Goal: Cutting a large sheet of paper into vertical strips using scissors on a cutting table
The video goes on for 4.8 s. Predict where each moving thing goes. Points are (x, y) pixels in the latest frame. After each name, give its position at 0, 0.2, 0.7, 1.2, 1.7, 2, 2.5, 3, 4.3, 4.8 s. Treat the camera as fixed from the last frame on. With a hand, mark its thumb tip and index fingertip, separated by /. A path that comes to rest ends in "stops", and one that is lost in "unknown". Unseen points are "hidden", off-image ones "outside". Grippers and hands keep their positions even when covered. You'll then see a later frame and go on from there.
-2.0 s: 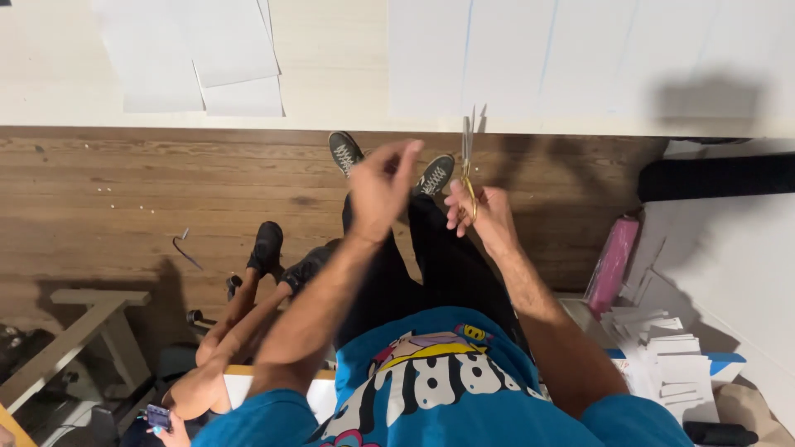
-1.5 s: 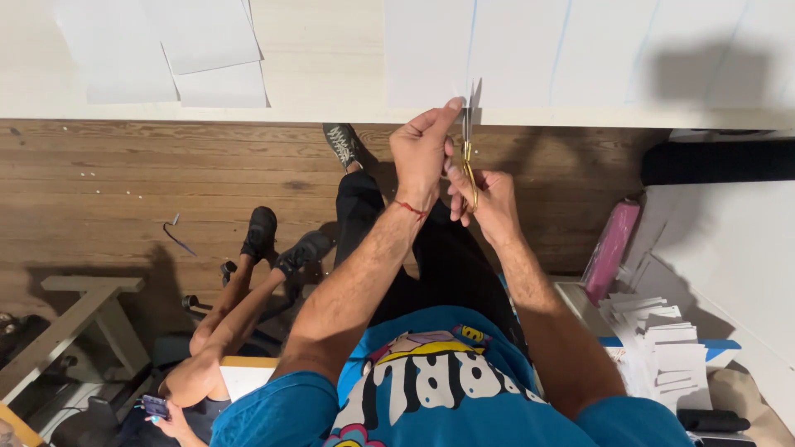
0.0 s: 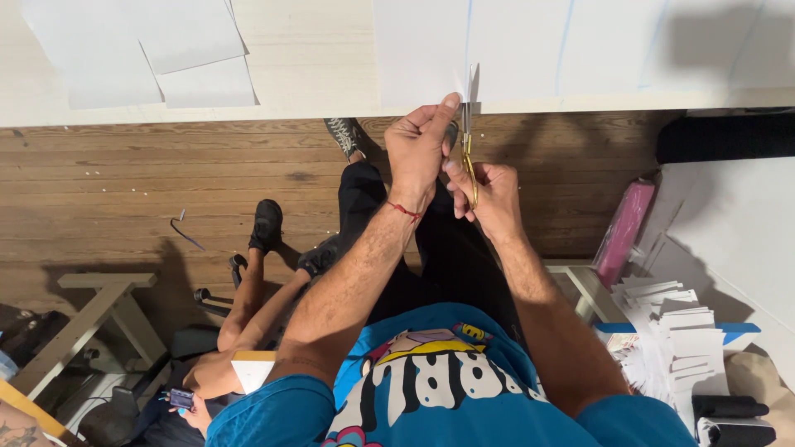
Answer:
gold-handled scissors: (467, 137) (466, 138) (468, 144) (466, 138) (473, 107) (470, 82) (472, 44) outside outside outside
white paper strip: (422, 52) (422, 52) (422, 52) (422, 52) (422, 52) (422, 52) (422, 52) (422, 52) (422, 52) outside
left hand: (454, 98)/(455, 114) (454, 98)/(456, 114) (462, 134)/(459, 108) (458, 142)/(465, 99) (457, 138)/(466, 99) (457, 137)/(464, 100) (458, 139)/(462, 100) (457, 138)/(464, 99) (456, 138)/(463, 98) (408, 147)/(400, 102)
right hand: (448, 163)/(449, 187) (444, 164)/(449, 189) (446, 166)/(450, 192) (445, 163)/(451, 189) (448, 131)/(452, 162) (446, 104)/(453, 140) (443, 61)/(450, 104) (448, 15)/(458, 65) outside outside

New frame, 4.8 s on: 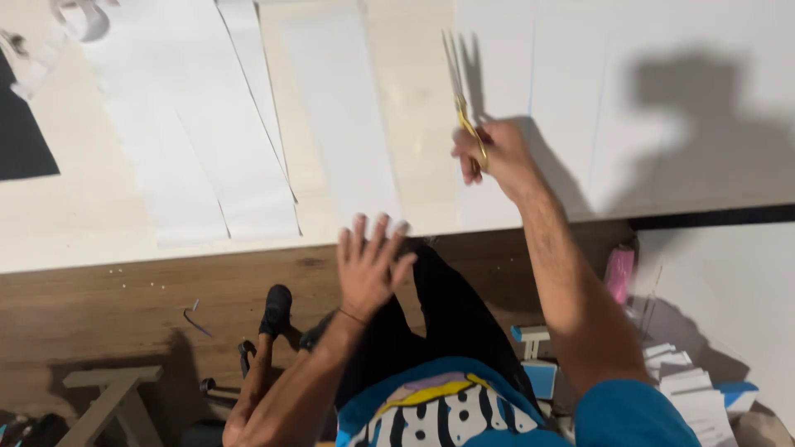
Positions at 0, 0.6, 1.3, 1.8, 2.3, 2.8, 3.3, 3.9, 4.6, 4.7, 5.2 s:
gold-handled scissors: (462, 107) (535, 272) (526, 243) (527, 246) (528, 246) (530, 232) (531, 199) (535, 150) (540, 92) (541, 82) (547, 37)
white paper strip: (342, 114) (320, 149) stops
left hand: (414, 256)/(407, 225) (504, 267)/(500, 242) (517, 218)/(517, 222) (519, 224)/(508, 238) (505, 242)/(530, 224) (498, 240)/(526, 221) (498, 242)/(519, 222) (498, 241)/(525, 221) (496, 240)/(526, 219) (496, 241)/(526, 220) (489, 243)/(522, 222)
right hand: (451, 130)/(458, 156) (530, 286)/(515, 298) (513, 262)/(513, 279) (512, 266)/(516, 284) (513, 264)/(517, 284) (516, 248)/(517, 269) (515, 215)/(517, 236) (517, 169)/(521, 196) (520, 108)/(525, 142) (521, 98)/(527, 134) (525, 48)/(530, 86)

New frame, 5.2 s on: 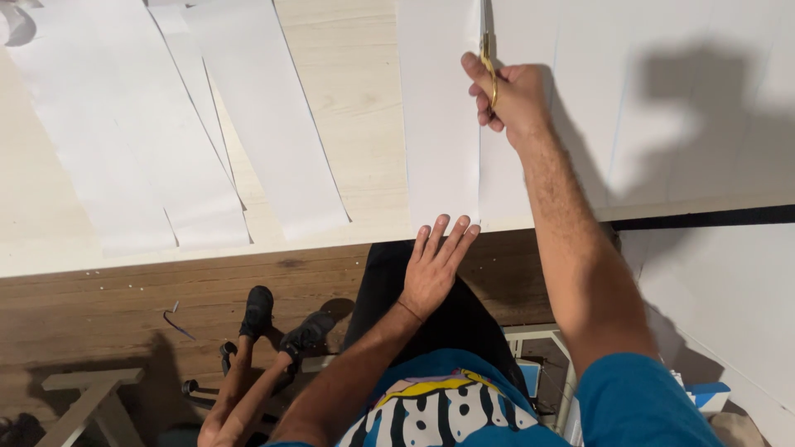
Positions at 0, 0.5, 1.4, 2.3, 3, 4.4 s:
gold-handled scissors: (486, 43) (536, 249) (543, 237) (541, 242) (547, 220) (570, 81)
white paper strip: (441, 114) (361, 120) (371, 158) stops
left hand: (445, 250)/(475, 229) (426, 250)/(427, 226) (531, 212)/(525, 212) (527, 227)/(549, 212) (519, 228)/(542, 208) (519, 233)/(539, 210)
right hand: (463, 55)/(474, 92) (536, 269)/(515, 278) (532, 256)/(529, 275) (526, 259)/(528, 278) (532, 238)/(533, 258) (550, 98)/(550, 126)

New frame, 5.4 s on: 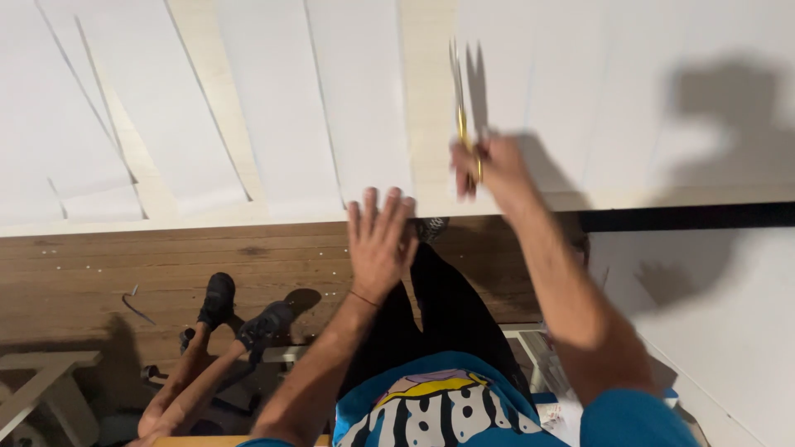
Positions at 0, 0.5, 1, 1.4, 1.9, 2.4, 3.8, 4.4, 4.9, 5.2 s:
gold-handled scissors: (462, 117) (524, 243) (519, 222) (514, 217) (515, 220) (517, 222) (529, 131) (534, 86) (539, 66) (534, 81)
white paper strip: (363, 102) (340, 120) stops
left hand: (415, 228)/(410, 195) (487, 209)/(486, 209) (507, 194)/(500, 192) (505, 192)/(499, 191) (496, 212)/(502, 198) (474, 213)/(508, 188) (491, 227)/(511, 193) (490, 233)/(511, 194) (524, 217)/(526, 176) (537, 211)/(542, 162)
right hand: (446, 143)/(454, 175) (515, 257)/(503, 276) (505, 240)/(503, 261) (501, 234)/(500, 255) (498, 240)/(499, 259) (501, 239)/(504, 262) (512, 146)/(512, 178) (512, 100)/(517, 136) (517, 80)/(522, 121) (517, 97)/(519, 134)

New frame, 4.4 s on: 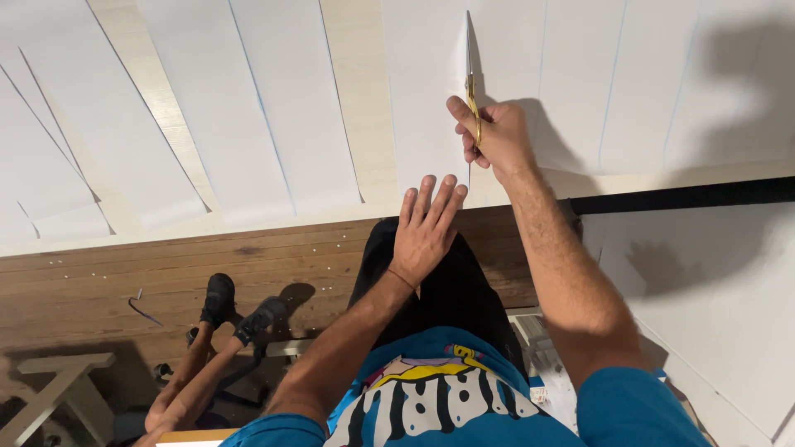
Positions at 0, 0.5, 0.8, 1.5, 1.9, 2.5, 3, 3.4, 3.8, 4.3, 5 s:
gold-handled scissors: (471, 82) (473, 63) (471, 77) (469, 69) (464, 37) (479, 83) (518, 253) (494, 233) (490, 218) stops
white paper strip: (427, 97) (427, 97) (427, 97) (427, 97) (427, 97) (399, 94) (353, 128) stops
left hand: (453, 227)/(465, 189) (474, 212)/(470, 173) (489, 205)/(487, 157) (487, 214)/(485, 167) (488, 217)/(485, 167) (473, 214)/(473, 167) (451, 231)/(440, 199) (476, 196)/(473, 194) (476, 196)/(473, 193) (481, 202)/(481, 203) (477, 196)/(475, 194)
right hand: (448, 98)/(461, 132) (451, 79)/(464, 117) (453, 95)/(463, 130) (453, 89)/(466, 123) (443, 58)/(456, 96) (465, 98)/(470, 139) (511, 264)/(498, 286) (484, 250)/(479, 264) (475, 236)/(476, 253) stops

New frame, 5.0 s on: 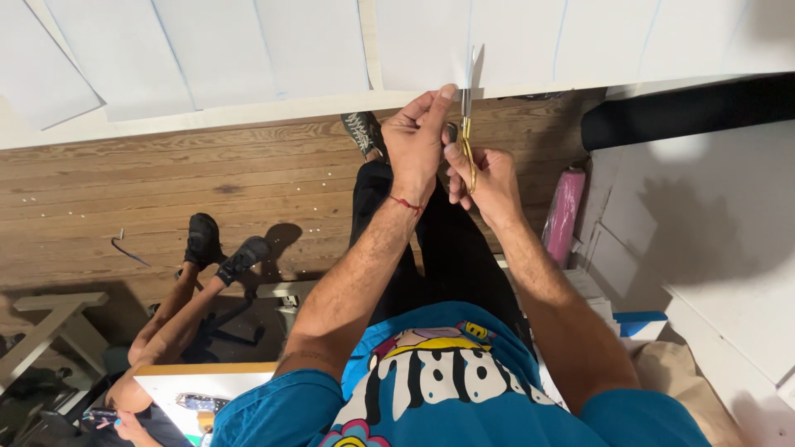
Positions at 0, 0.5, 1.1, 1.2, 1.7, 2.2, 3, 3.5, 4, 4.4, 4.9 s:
gold-handled scissors: (466, 123) (466, 121) (468, 121) (468, 116) (476, 75) (480, 12) outside outside outside outside (562, 141)
white paper strip: (422, 45) (422, 45) (422, 45) (422, 45) (422, 45) (422, 45) (422, 45) (422, 45) (422, 45) outside (403, 18)
left hand: (451, 91)/(449, 91) (450, 91)/(442, 94) (452, 119)/(468, 81) (454, 121)/(468, 81) (456, 123)/(466, 85) (454, 137)/(467, 87) (454, 135)/(468, 85) (452, 138)/(469, 90) (452, 133)/(468, 90) (444, 135)/(445, 89) (537, 120)/(534, 119)
right hand: (445, 145)/(449, 172) (442, 146)/(448, 172) (445, 145)/(450, 171) (445, 142)/(450, 168) (448, 98)/(456, 132) (454, 37)/(462, 85) outside outside outside outside/(496, 35) (548, 158)/(534, 184)

